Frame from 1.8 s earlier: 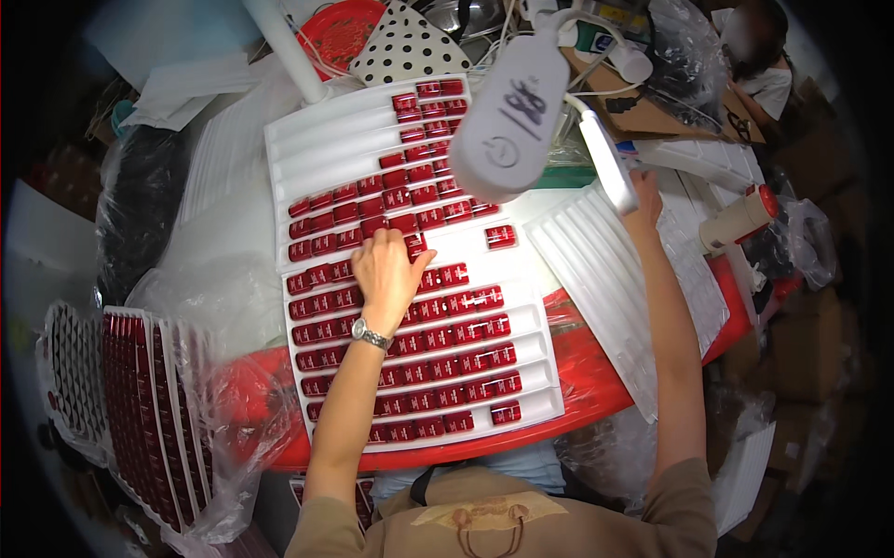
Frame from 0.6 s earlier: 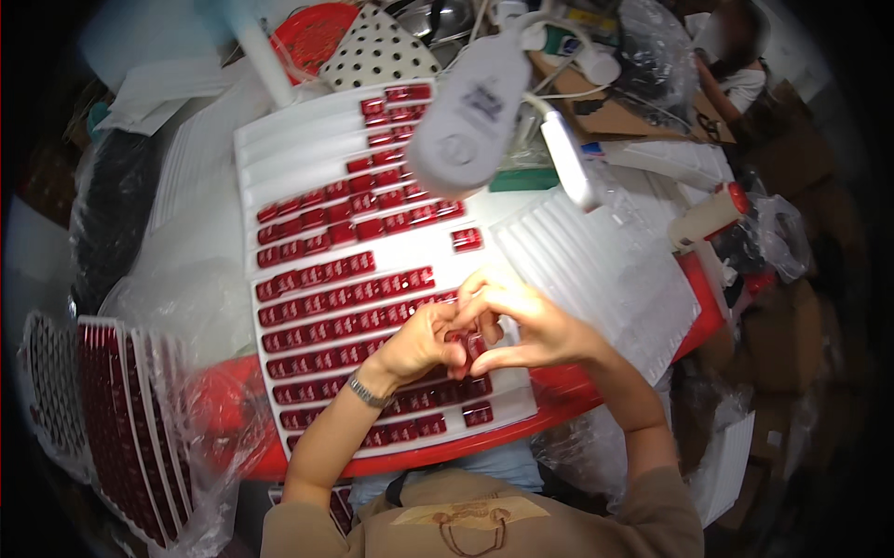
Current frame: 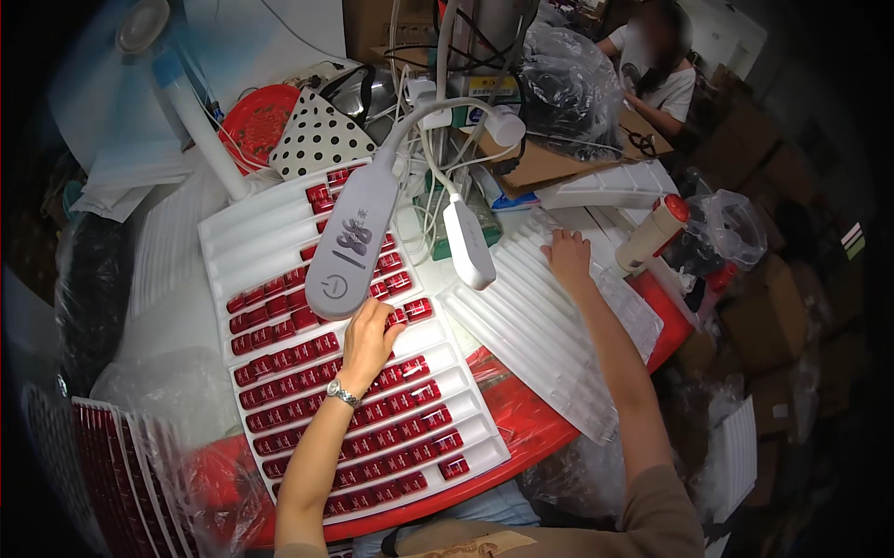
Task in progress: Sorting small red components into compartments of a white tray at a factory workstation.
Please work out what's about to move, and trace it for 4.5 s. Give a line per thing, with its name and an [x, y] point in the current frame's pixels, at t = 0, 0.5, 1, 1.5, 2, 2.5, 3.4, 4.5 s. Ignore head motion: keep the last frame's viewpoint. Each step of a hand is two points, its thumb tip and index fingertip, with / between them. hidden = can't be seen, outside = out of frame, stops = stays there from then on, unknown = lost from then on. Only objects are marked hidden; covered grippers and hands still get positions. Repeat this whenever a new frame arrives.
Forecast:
red cap: [326, 343] [337, 343] [365, 359] [368, 329] stops
red cap: [304, 352] [304, 352] [304, 352] [326, 353] [350, 355] [337, 336] [345, 337] [345, 337]
red cap: [284, 360] [284, 360] [284, 360] [284, 360] [284, 360] [284, 360] [384, 410] [323, 345]
left hand: [400, 328]/[389, 313] [348, 357]/[342, 336] [376, 375]/[369, 351] [350, 340]/[340, 317] [361, 364]/[351, 340] [356, 342]/[345, 324] [394, 416]/[394, 392] [288, 367]/[278, 349]
right hand: [547, 249]/[557, 237] [497, 289]/[494, 287] [469, 296]/[474, 286] [547, 230]/[543, 218] [440, 284]/[418, 279] [493, 288]/[471, 296] [388, 404]/[373, 380] [490, 316]/[490, 304]

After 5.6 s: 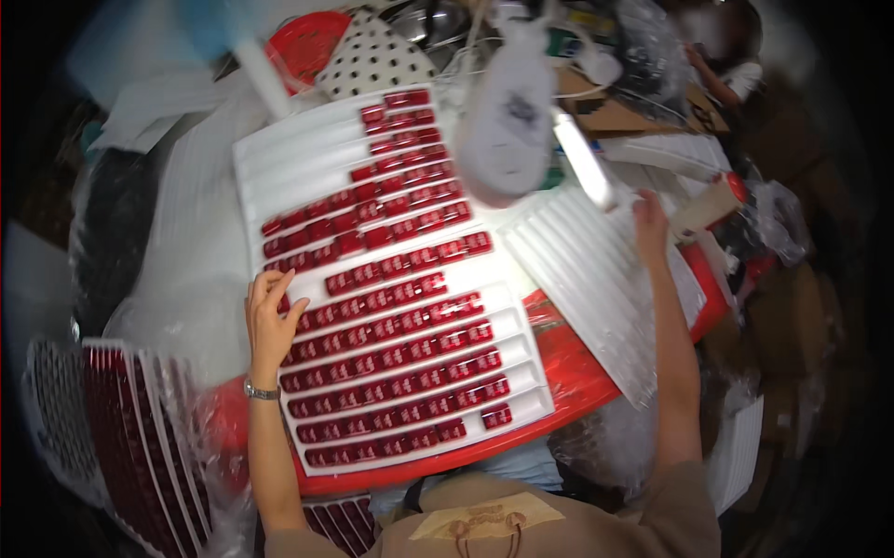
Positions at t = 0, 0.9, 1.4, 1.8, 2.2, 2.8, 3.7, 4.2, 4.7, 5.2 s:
red cap: [281, 301] [297, 299] [309, 294] stops
red cap: hidden hidden hidden [382, 366] [287, 300] stops
red cap: hidden hidden hidden [430, 285] [430, 285] [439, 280] [480, 266] [478, 269] stops
red cap: hidden hidden hidden hidden hidden hidden hidden [454, 300] [445, 275] [450, 279]
clear plastic insert: hidden [445, 287] [460, 305] [388, 358] hidden hidden hidden hidden hidden hidden
left hand: [304, 299]/[292, 276] [314, 301]/[302, 281] [329, 323]/[321, 302] [389, 375]/[381, 351] [292, 305]/[286, 290] [449, 288]/[439, 269] [488, 278]/[478, 257] [462, 313]/[448, 291] [450, 283]/[443, 264] [395, 303]/[386, 284]
right hand: [633, 204]/[635, 196] [446, 290]/[446, 274] [469, 301]/[466, 289] [401, 403]/[387, 341] [628, 214]/[631, 194] [557, 226]/[556, 236] [542, 239]/[530, 229] [461, 287]/[467, 254] [636, 233]/[645, 215] [580, 222]/[579, 232]

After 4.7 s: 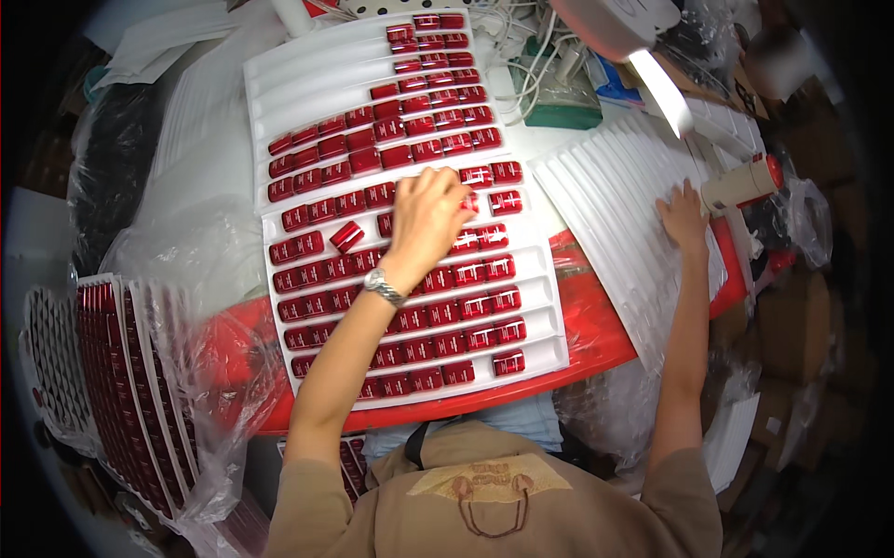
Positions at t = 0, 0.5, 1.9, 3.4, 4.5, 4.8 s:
red cap: hidden [404, 220] hidden hidden [447, 212] [447, 212]
red cap: [346, 236] hidden [446, 238] [415, 219] stops
red cap: [310, 244] [310, 244] [310, 244] [351, 232] [383, 227] [383, 227]
red cap: [284, 251] [284, 251] [284, 251] [284, 251] [320, 264] [332, 268]
left hand: [474, 213]/[468, 192] [412, 229]/[404, 208] [460, 248]/[449, 223] [354, 250]/[350, 214] [319, 251]/[308, 225] [348, 274]/[337, 253]
right hand: [670, 194]/[681, 179] [620, 169]/[618, 178] [479, 208]/[487, 194] [451, 219]/[442, 203] [531, 214]/[522, 207] [467, 233]/[460, 239]

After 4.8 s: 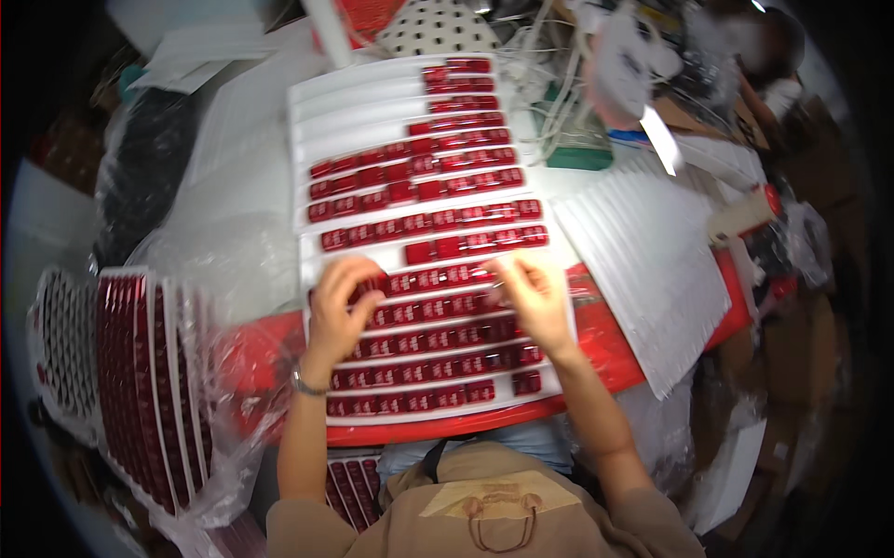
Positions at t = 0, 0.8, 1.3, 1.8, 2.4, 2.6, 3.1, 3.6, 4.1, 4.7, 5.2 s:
red cap: [369, 287] [382, 259] [391, 259] stops
pair of red caps: hidden hidden hidden [152, 277] [145, 274] [304, 304] [331, 275] [318, 270] [459, 374] [335, 269] [346, 268]
left hand: [383, 294]/[374, 274] [390, 266]/[385, 248] [262, 280]/[245, 267] [164, 278]/[146, 289] [154, 280]/[135, 282] [324, 315]/[288, 291] [331, 284]/[316, 267] [318, 281]/[314, 257] [470, 393]/[473, 356] [334, 282]/[331, 253] [522, 278]/[514, 257]
right hand: [495, 261]/[488, 267] [665, 301]/[673, 293] [676, 287]/[678, 280] [686, 276]/[682, 274] [584, 284]/[575, 265] [479, 304]/[479, 283] [556, 300]/[568, 250] [682, 273]/[683, 276] [476, 384]/[477, 359] [690, 248]/[697, 237] [627, 260]/[620, 248]

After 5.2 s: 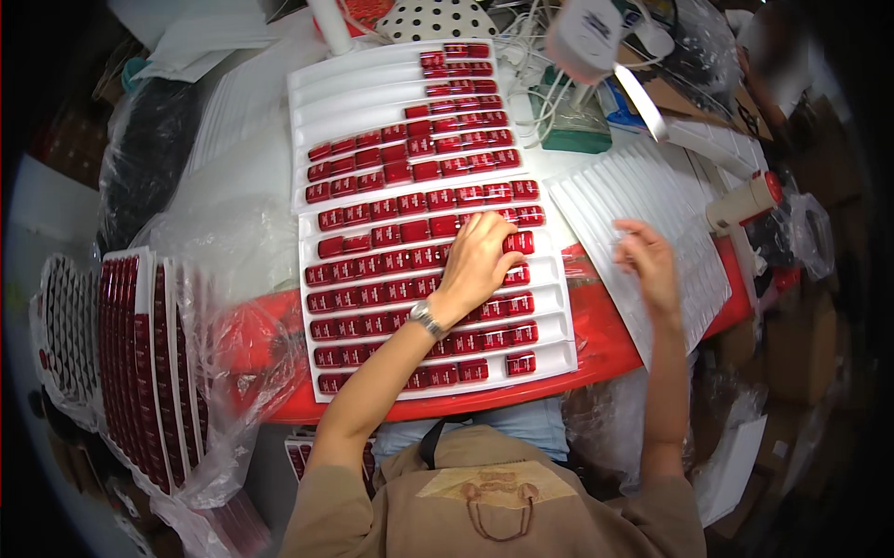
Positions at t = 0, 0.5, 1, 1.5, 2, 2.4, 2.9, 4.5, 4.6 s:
red cap: hidden hidden [486, 249] [487, 241] [503, 247] stops
red cap: hidden hidden hidden hidden hidden [453, 253] [506, 291] [479, 258] [477, 255]
left hand: [520, 257]/[512, 235] [520, 255]/[511, 233] [483, 260]/[478, 240] [485, 256]/[482, 229] [500, 257]/[497, 239] [457, 264]/[448, 241] [498, 307]/[498, 280] [479, 281]/[476, 252] [476, 278]/[471, 251]
right hand: [627, 240]/[620, 228] [670, 208]/[677, 199] [686, 224]/[690, 207] [627, 198]/[628, 185] [620, 206]/[620, 188] [611, 198]/[606, 185] [507, 247]/[501, 238] [502, 245]/[493, 220] [502, 247]/[492, 222]

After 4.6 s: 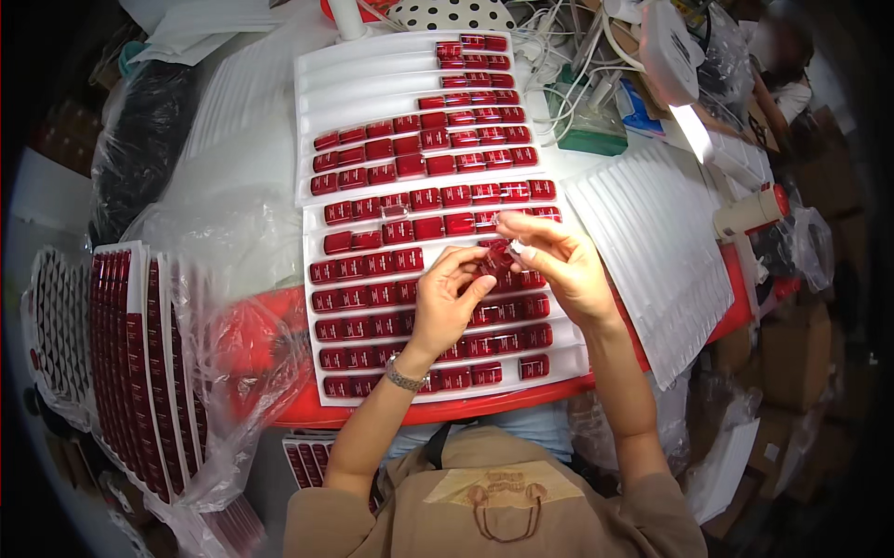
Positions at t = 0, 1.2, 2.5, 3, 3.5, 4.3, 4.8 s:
red cap: [408, 259] [436, 263] hidden hidden hidden hidden hidden
red cap: hidden hidden [370, 257] [380, 262] [399, 263] stops
red cap: hidden hidden hidden hidden [351, 270] [368, 267] [371, 263]
left hand: [494, 281]/[489, 252] [433, 279]/[422, 257] [364, 274]/[358, 251] [372, 272]/[372, 255] [350, 277]/[345, 256] [370, 283]/[367, 258] [377, 278]/[371, 253]
right hand: [525, 252]/[515, 225] [469, 249]/[471, 240] [677, 294]/[679, 277] [700, 322]/[710, 316] [689, 262]/[689, 248] [648, 258]/[658, 234] [689, 258]/[691, 251]

